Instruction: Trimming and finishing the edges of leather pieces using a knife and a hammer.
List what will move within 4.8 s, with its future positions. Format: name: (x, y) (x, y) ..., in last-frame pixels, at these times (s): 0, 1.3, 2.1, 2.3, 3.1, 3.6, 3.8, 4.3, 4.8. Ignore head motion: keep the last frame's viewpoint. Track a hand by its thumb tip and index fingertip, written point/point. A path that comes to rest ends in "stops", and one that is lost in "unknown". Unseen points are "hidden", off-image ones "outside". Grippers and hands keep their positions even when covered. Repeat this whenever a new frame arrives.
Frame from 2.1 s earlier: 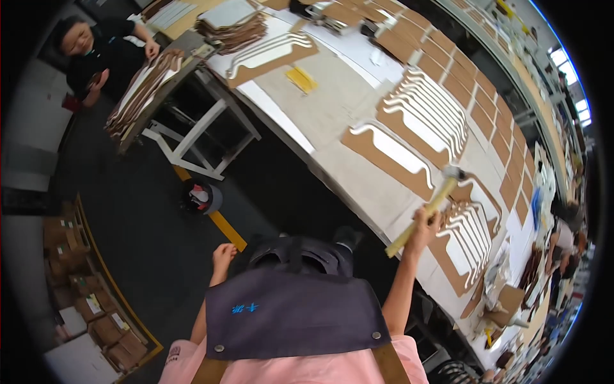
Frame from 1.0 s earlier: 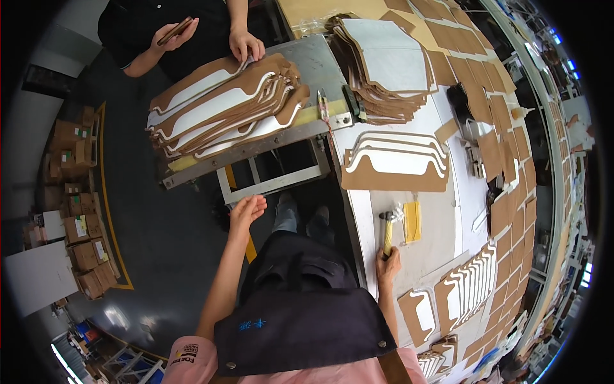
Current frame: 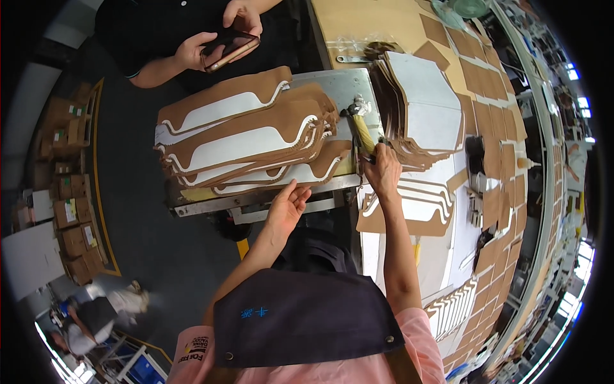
wooden-handled hammer with wrapped head: (365, 137) (374, 145) stops
brown leather piece with white backing: (240, 141) (238, 144) (250, 159) (253, 162) (253, 166) (253, 169) (252, 168) (253, 169) (257, 168)
small black utility knife: hidden (325, 144) (320, 208) (314, 201) (304, 198) (303, 200) (302, 199) (304, 202) (305, 205)
left hand: (294, 182)/(300, 181) (247, 152)/(259, 149) (284, 178)/(291, 176) (287, 182)/(293, 179) (285, 190)/(288, 182) (283, 189)/(287, 182) (281, 188)/(285, 182) (280, 190)/(284, 185) (285, 188)/(289, 186)
right hand: (367, 159)/(377, 153) (306, 140)/(306, 148) (320, 216)/(321, 193) (309, 208)/(320, 182) (300, 204)/(309, 190) (297, 204)/(305, 195) (296, 203)/(304, 195) (300, 203)/(307, 199) (297, 207)/(307, 200)

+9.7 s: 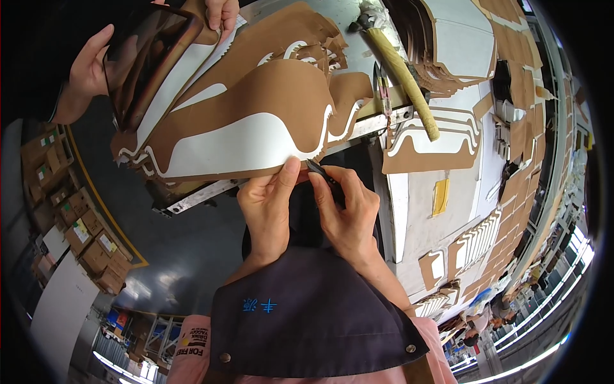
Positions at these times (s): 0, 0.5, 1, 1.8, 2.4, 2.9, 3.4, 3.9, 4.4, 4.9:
brown leather piece with white backing: (249, 131) (249, 131) (249, 133) (250, 133) (251, 136) (262, 131) (305, 87) (294, 85) (308, 83) (309, 85)
small black utility knife: (325, 177) (337, 177) (335, 177) (337, 176) (339, 176) (371, 149) (467, 93) (329, 177) (324, 176) (325, 176)
left hand: (291, 161)/(302, 152) (288, 161)/(296, 151) (282, 161)/(296, 151) (299, 165)/(294, 149) (305, 167)/(297, 156) (323, 162)/(329, 151) (204, 149)/(206, 144) (264, 152)/(273, 150) (280, 157)/(285, 154) (284, 164)/(287, 159)
right hand: (313, 179)/(324, 172) (323, 177)/(336, 174) (323, 176)/(337, 171) (328, 180)/(340, 172) (332, 179)/(342, 175) (345, 154)/(349, 156) (446, 99)/(446, 85) (318, 174)/(329, 155) (313, 177)/(322, 164) (313, 180)/(322, 167)

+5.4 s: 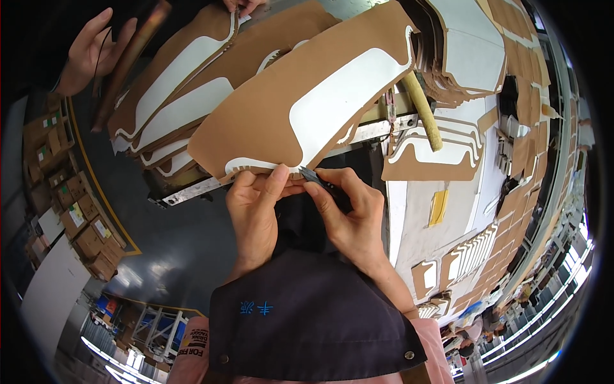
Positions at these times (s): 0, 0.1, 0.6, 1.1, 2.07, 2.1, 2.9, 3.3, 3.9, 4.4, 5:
brown leather piece with white backing: (317, 85) (317, 85) (318, 86) (316, 85) (326, 84) (326, 84) (327, 84) (331, 84) stops
small black utility knife: (320, 181) (322, 183) (327, 180) (321, 179) (332, 184) (332, 184) (353, 179) (337, 187) (355, 172) (334, 186) (334, 186)
left hand: (280, 168)/(284, 160) (279, 167)/(284, 162) (281, 164)/(285, 159) (277, 167)/(283, 161) (295, 168)/(302, 161) (295, 168)/(302, 161) (299, 167)/(306, 161) (307, 172)/(313, 164) (306, 167)/(312, 158) (300, 169)/(311, 161) (308, 173)/(307, 158)
right hand: (310, 186)/(321, 180) (311, 187)/(320, 181) (315, 185)/(327, 175) (313, 185)/(323, 177) (322, 187)/(333, 178) (321, 187)/(333, 177) (340, 179)/(350, 170) (326, 189)/(337, 179) (345, 175)/(353, 170) (325, 190)/(336, 179) (326, 187)/(335, 181)

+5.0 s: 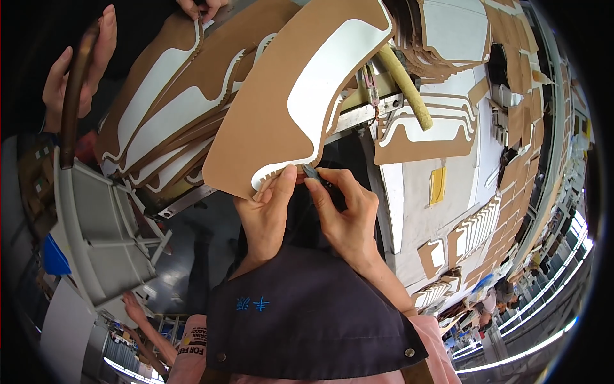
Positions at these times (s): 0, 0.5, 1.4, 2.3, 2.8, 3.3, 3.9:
wooden-handled hammer with wrapped head: (396, 69) (396, 69) (396, 69) (379, 52) (438, 20) (374, 2) (362, 2)
brown leather piece with white backing: (304, 73) (301, 71) (315, 74) (311, 52) (333, 52) (340, 43) (342, 38)
small black utility knife: (320, 180) (381, 149) (410, 182) stops
left hand: (290, 171)/(288, 156) (275, 163)/(291, 159) (290, 158)/(298, 147) (257, 1)/outside outside (309, 5)/outside (311, 4)/outside
right hand: (311, 183)/(320, 176) (379, 154)/(382, 149) (401, 142)/(395, 131) (364, 41)/(367, 29) (432, 19)/(434, 11) outside outside

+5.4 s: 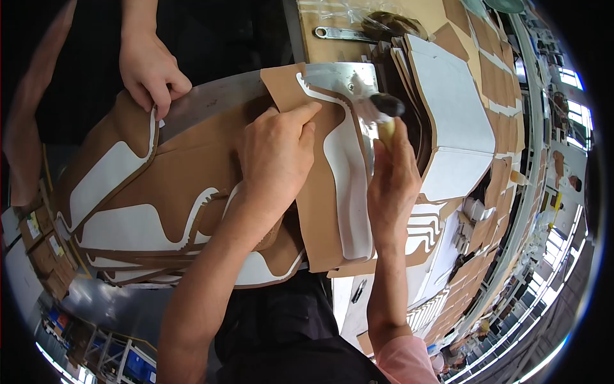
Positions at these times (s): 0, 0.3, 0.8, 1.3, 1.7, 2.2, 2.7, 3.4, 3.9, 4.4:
wooden-handled hammer with wrapped head: (390, 137) (400, 133) (415, 167) (373, 147) (375, 136) (381, 139) (380, 130) (363, 136) (358, 128) (359, 127)
brown leather piece with white backing: (331, 171) (328, 172) (225, 178) (222, 178) (229, 168) (227, 171) (223, 171) stops
left hand: (309, 125)/(314, 106) (309, 120)/(314, 103) (125, 235)/(116, 211) (297, 229)/(307, 183) (326, 175)/(334, 141) (326, 178)/(330, 146) stops
right hand: (379, 146)/(397, 116) (395, 144)/(410, 119) (411, 176)/(422, 153) (370, 156)/(379, 127) (370, 144)/(380, 112) (366, 147)/(377, 113) (363, 140)/(374, 104) (357, 142)/(359, 108) (344, 143)/(351, 102) (348, 146)/(354, 105)

